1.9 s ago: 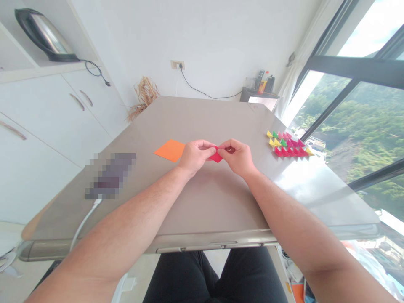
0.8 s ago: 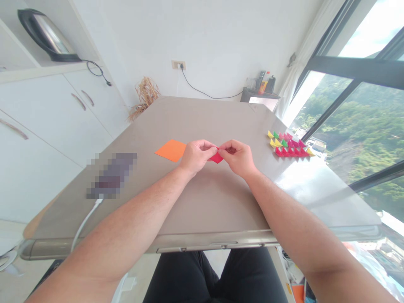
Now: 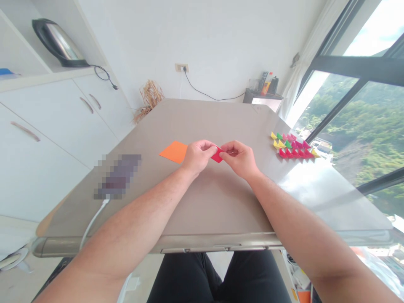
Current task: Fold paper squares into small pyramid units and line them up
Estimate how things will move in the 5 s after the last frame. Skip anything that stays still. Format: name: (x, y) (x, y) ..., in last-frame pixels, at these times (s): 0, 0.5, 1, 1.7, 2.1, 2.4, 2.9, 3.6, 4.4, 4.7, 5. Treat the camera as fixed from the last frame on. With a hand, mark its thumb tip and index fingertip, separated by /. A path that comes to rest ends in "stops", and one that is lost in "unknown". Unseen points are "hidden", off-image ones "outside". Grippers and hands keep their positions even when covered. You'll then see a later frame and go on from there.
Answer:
red folded origami paper: (218, 155) (218, 153) (216, 151) (216, 149) (215, 148) (214, 149) (215, 150) (215, 149) (219, 153) (222, 158) (225, 169)
left hand: (217, 149)/(216, 150) (216, 146)/(215, 148) (212, 143)/(213, 145) (211, 142)/(212, 145) (211, 143)/(211, 146) (208, 142)/(209, 145) (212, 142)/(212, 145) (212, 142)/(212, 145) (218, 146)/(217, 149) (217, 153)/(217, 155) (221, 165)/(219, 167)
right hand: (222, 154)/(222, 153) (219, 153)/(222, 157) (220, 151)/(223, 156) (221, 151)/(222, 149) (220, 152)/(220, 148) (220, 153)/(218, 148) (219, 152)/(220, 150) (220, 149)/(223, 153) (222, 150)/(223, 153) (224, 155)/(225, 158) (226, 165)/(226, 167)

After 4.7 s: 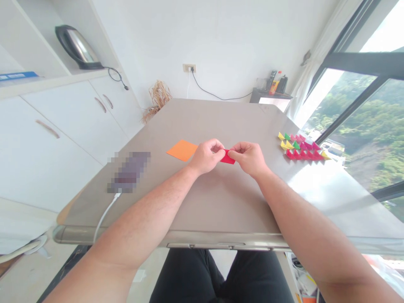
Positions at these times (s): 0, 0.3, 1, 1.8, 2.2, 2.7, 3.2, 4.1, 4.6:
red folded origami paper: (228, 157) (230, 169) (232, 174) (222, 139) (221, 137) (223, 137) (230, 141) (226, 140) (231, 144)
left hand: (223, 152)/(223, 154) (227, 164)/(225, 166) (226, 173)/(224, 176) (225, 145)/(219, 149) (224, 144)/(219, 148) (221, 143)/(219, 146) (231, 146)/(224, 153) (224, 145)/(220, 150) (229, 151)/(225, 156)
right hand: (230, 155)/(231, 157) (232, 164)/(232, 166) (233, 171)/(233, 173) (228, 147)/(226, 151) (229, 147)/(227, 145) (231, 142)/(233, 147) (227, 145)/(229, 147) (231, 143)/(231, 147) (229, 146)/(230, 149)

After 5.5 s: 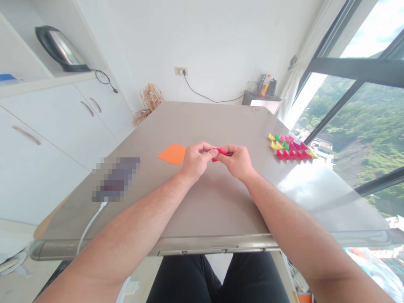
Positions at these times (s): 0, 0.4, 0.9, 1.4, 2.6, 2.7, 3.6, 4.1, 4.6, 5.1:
left hand: (218, 150)/(217, 152) (214, 145)/(211, 148) (213, 143)/(209, 149) (216, 146)/(214, 148) (218, 147)/(217, 149) (219, 147)/(218, 149) (221, 151)/(217, 151) (221, 153)/(216, 151) (218, 148)/(215, 148) (216, 149)/(215, 151)

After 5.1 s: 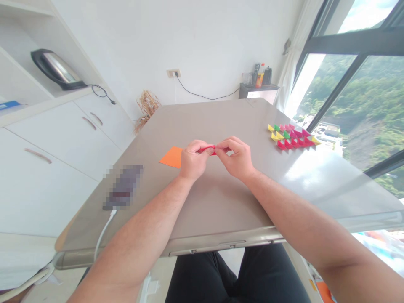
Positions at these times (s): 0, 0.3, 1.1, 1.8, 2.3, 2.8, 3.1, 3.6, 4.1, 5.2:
right hand: (218, 149)/(217, 153) (219, 150)/(217, 154) (220, 152)/(217, 154) (219, 152)/(218, 154) (215, 151)/(216, 151) (216, 148)/(217, 149) stops

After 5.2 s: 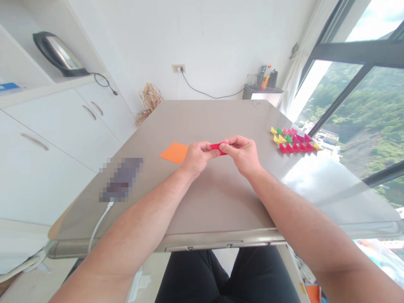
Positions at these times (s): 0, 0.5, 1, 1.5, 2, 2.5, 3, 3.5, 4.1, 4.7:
left hand: (223, 149)/(219, 152) (226, 150)/(219, 154) (221, 150)/(220, 151) (218, 147)/(218, 144) (216, 148)/(218, 138) (214, 147)/(216, 138) (214, 145)/(216, 138) (211, 143)/(212, 138) (215, 147)/(218, 135) (221, 153)/(222, 146)

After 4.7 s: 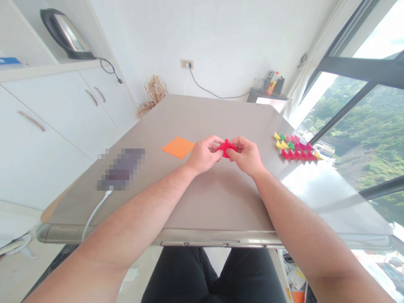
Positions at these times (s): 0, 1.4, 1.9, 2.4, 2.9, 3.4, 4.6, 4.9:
red folded origami paper: (227, 148) (225, 144) (224, 143) (226, 143) (225, 143) (222, 139) (226, 141) (228, 141)
left hand: (224, 152)/(226, 146) (220, 145)/(223, 140) (218, 146)/(222, 141) (218, 146)/(218, 144) (221, 145)/(215, 144) (222, 145)/(218, 137) (227, 146)/(220, 141) (225, 143)/(220, 145)

